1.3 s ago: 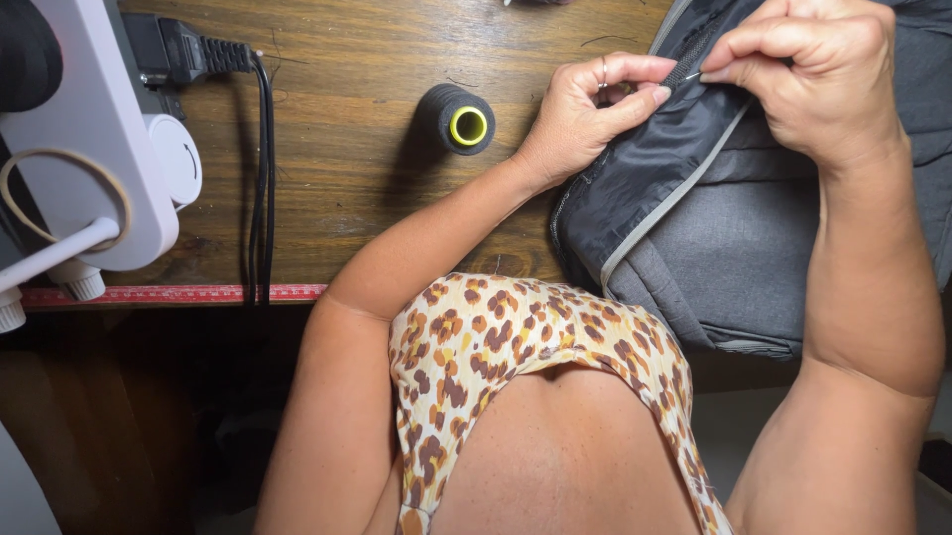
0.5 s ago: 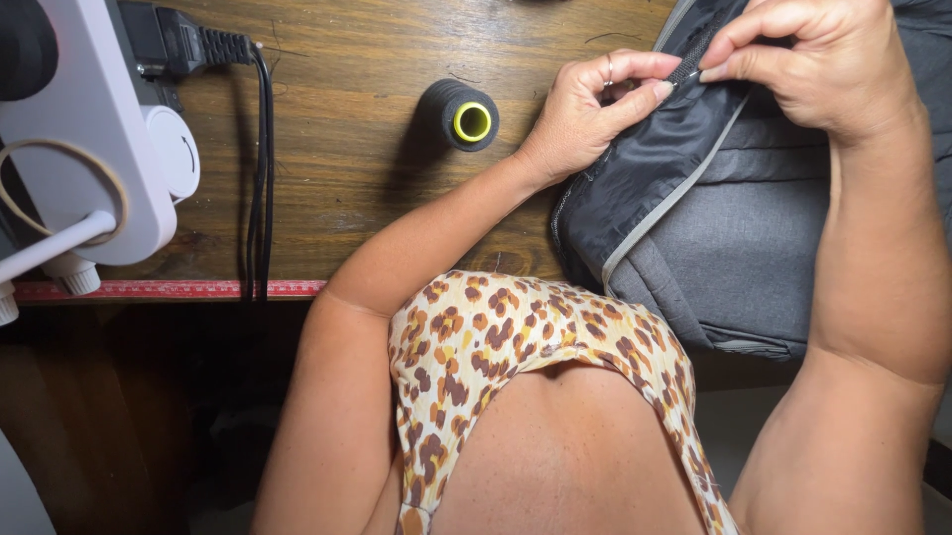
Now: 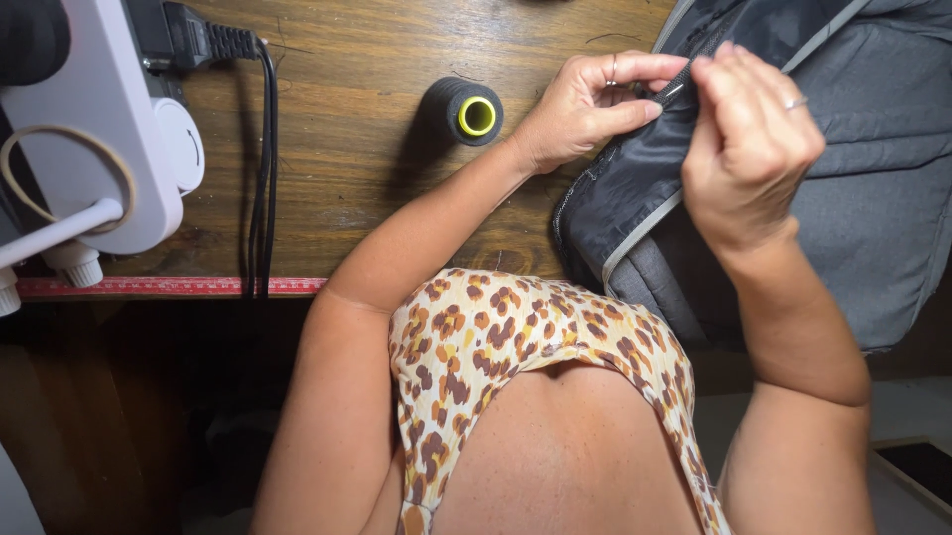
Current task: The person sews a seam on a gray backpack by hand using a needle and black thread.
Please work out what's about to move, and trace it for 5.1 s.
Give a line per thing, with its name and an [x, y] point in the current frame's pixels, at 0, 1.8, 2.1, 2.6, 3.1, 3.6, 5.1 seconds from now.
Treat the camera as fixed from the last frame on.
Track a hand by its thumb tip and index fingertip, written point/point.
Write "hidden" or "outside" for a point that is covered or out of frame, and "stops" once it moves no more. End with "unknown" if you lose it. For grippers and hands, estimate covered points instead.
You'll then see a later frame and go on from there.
sewing needle with black thread: [674, 89] [745, 76] [756, 93] [736, 91] [718, 88] [701, 86] [701, 88]
left hand: [659, 114]/[681, 65] [630, 114]/[664, 36] [646, 114]/[659, 37] [666, 98]/[667, 69] [670, 107]/[676, 94] [670, 106]/[680, 89] [673, 102]/[680, 86]
right hand: [712, 80]/[697, 63] [684, 115]/[720, 85] [760, 106]/[754, 97] unknown

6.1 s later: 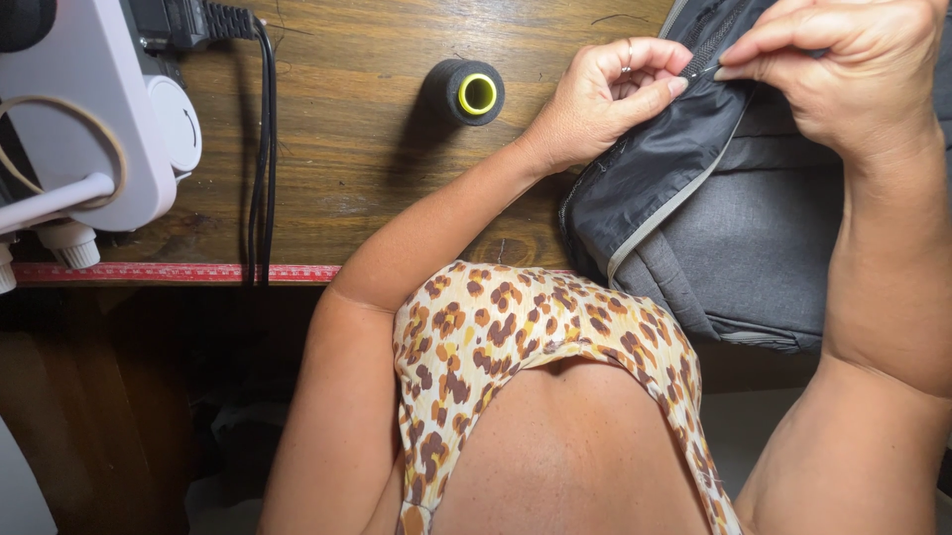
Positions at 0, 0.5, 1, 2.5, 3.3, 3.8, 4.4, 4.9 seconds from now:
gray backpack: [766, 171] [772, 171] [775, 178] [807, 164] [791, 165] [784, 166] stops
sewing needle with black thread: [704, 71] [688, 78] [685, 71] hidden [720, 27] [712, 31] [706, 33] [698, 34]
left hand: [682, 87]/[691, 65] [683, 102]/[692, 61] [666, 112]/[674, 56] [670, 105]/[672, 36] [666, 65]/[679, 37] stops
right hand: [708, 52]/[730, 51] [718, 74]/[722, 48] [702, 72]/[681, 80] unknown

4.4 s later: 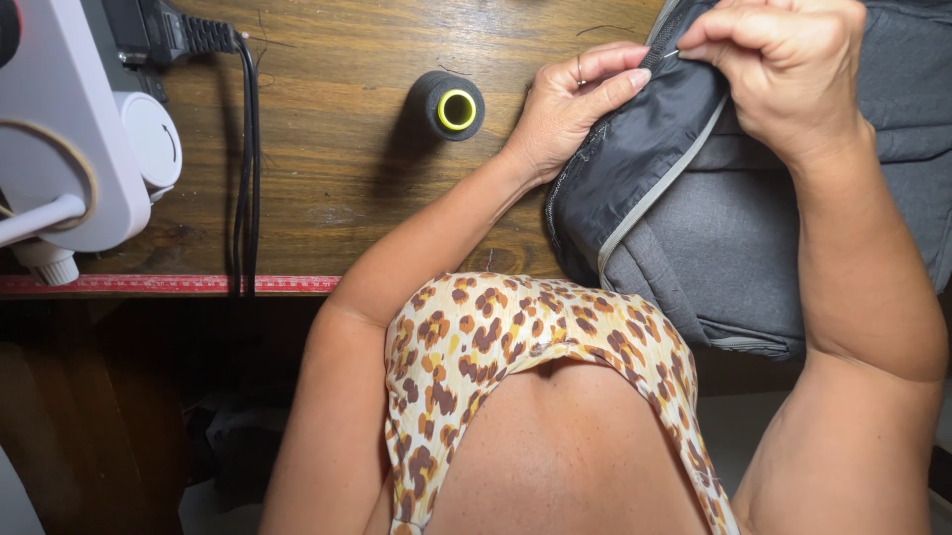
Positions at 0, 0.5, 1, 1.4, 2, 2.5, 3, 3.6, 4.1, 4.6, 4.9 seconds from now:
gray backpack: [754, 178] [747, 179] [743, 179] [752, 178] [770, 181] [779, 183] [767, 184] [762, 179] [758, 181] stops
sewing needle with black thread: [672, 53] [665, 55] [665, 55] [649, 68] hidden hidden hidden hidden [671, 82] [675, 71] [675, 67]
left hand: [642, 82]/[647, 55] [640, 82]/[647, 56] [641, 84]/[645, 57] [643, 98]/[648, 59] [646, 118]/[658, 57] [642, 129]/[650, 76] [642, 128]/[653, 51] [633, 99]/[655, 54] [635, 93]/[648, 69] stops
right hand: [680, 28]/[686, 39] [673, 29]/[684, 42] [664, 33]/[686, 32] [675, 71]/[674, 44] [671, 65]/[657, 68] [612, 88]/[616, 88] [434, 374]/[422, 374] [940, 187]/[883, 124] [747, 59]/[700, 70] [750, 60]/[706, 69] [744, 57]/[716, 67]

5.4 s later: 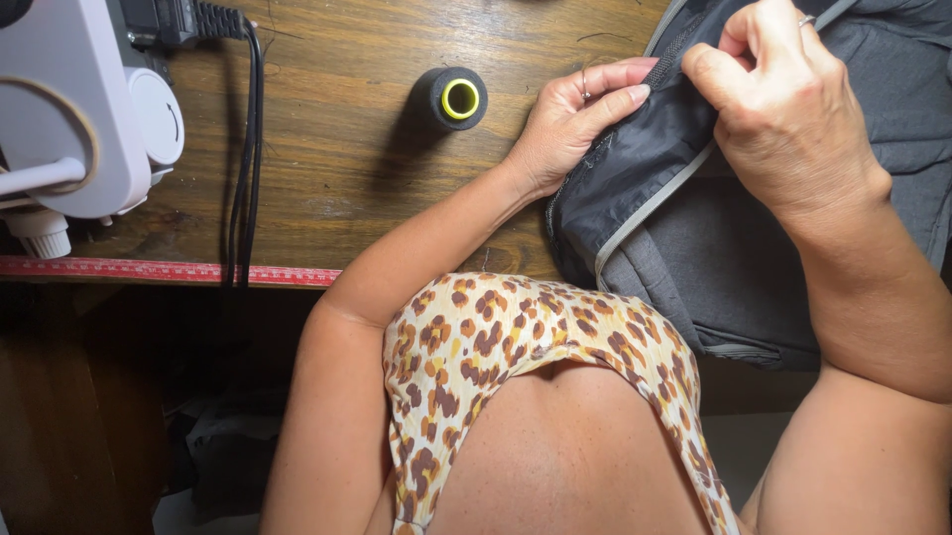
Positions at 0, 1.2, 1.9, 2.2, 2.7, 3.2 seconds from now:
sewing needle with black thread: [681, 68] [663, 69] [676, 67] [683, 65] [677, 65] [647, 86]
left hand: [643, 95]/[655, 73] [638, 91]/[648, 69] [642, 93]/[657, 67] [642, 93]/[660, 71] [642, 91]/[660, 73] [640, 134]/[658, 71]
right hand: [744, 65]/[715, 70] [671, 43]/[682, 55] [701, 41]/[695, 55] [705, 32]/[710, 52] [693, 41]/[700, 49] [673, 82]/[665, 68]

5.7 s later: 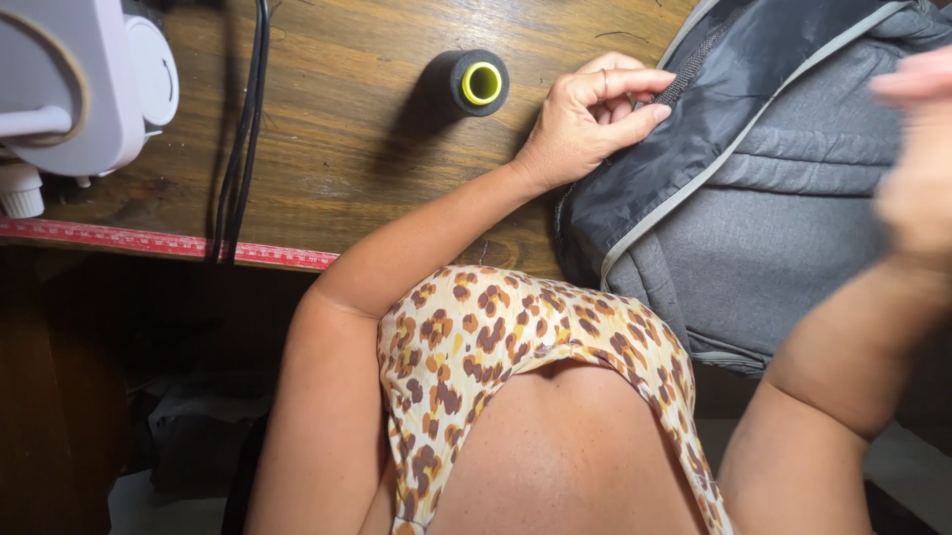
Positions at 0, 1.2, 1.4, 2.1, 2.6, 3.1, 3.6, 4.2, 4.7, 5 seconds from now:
sewing needle with black thread: hidden [697, 81] [697, 83] [694, 82] [688, 82] [676, 91] [692, 86] [686, 91] [674, 92] [687, 85]
right hand: [834, 86]/[823, 85] [759, 80]/[718, 76] [762, 84]/[718, 77] [757, 82]/[722, 81] [714, 61]/[709, 74] [702, 75]/[701, 85] [732, 70]/[713, 80] [707, 72]/[712, 85] [688, 77]/[704, 82] [708, 68]/[709, 80]

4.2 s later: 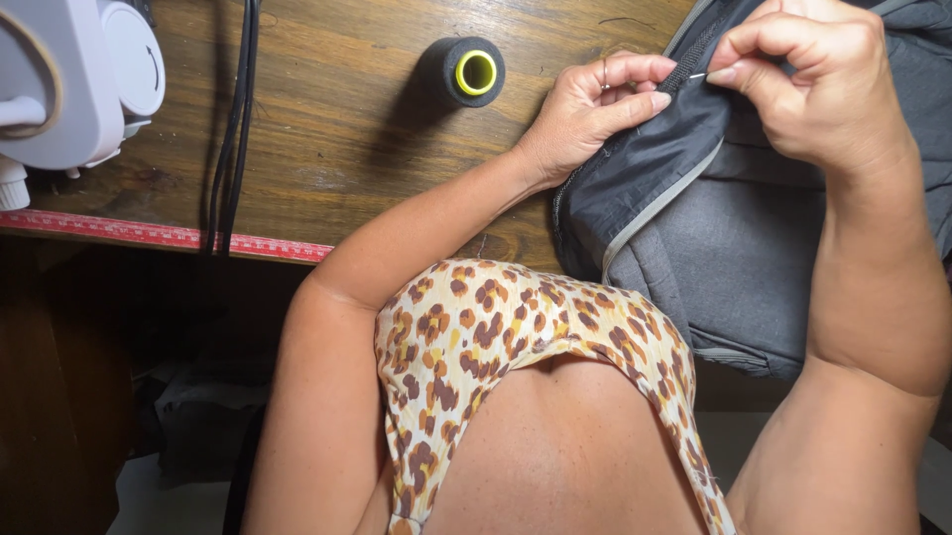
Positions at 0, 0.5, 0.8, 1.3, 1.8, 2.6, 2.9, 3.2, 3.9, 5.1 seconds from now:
gray backpack: [759, 196] [759, 194] [761, 194] [758, 195] [765, 193] [788, 197] [785, 193] [783, 193] [785, 195] [766, 201]
sewing needle with black thread: [696, 76] [683, 77] [697, 70] [684, 76] [658, 78] [695, 88] [709, 92] [724, 96] hidden [713, 88]
left hand: [665, 104]/[675, 71] [665, 102]/[676, 67] [664, 101]/[675, 65] [664, 101]/[677, 68] [661, 106]/[673, 65] [661, 126]/[670, 73] [660, 127]/[670, 75] [667, 128]/[673, 76] stops
right hand: [718, 56]/[723, 70] [699, 62]/[714, 66] [719, 52]/[720, 64] [682, 72]/[709, 62] [678, 81]/[676, 62] [438, 309]/[425, 298] [516, 286]/[503, 271] [757, 80]/[747, 91] [828, 66]/[821, 74] [740, 67]/[733, 78]

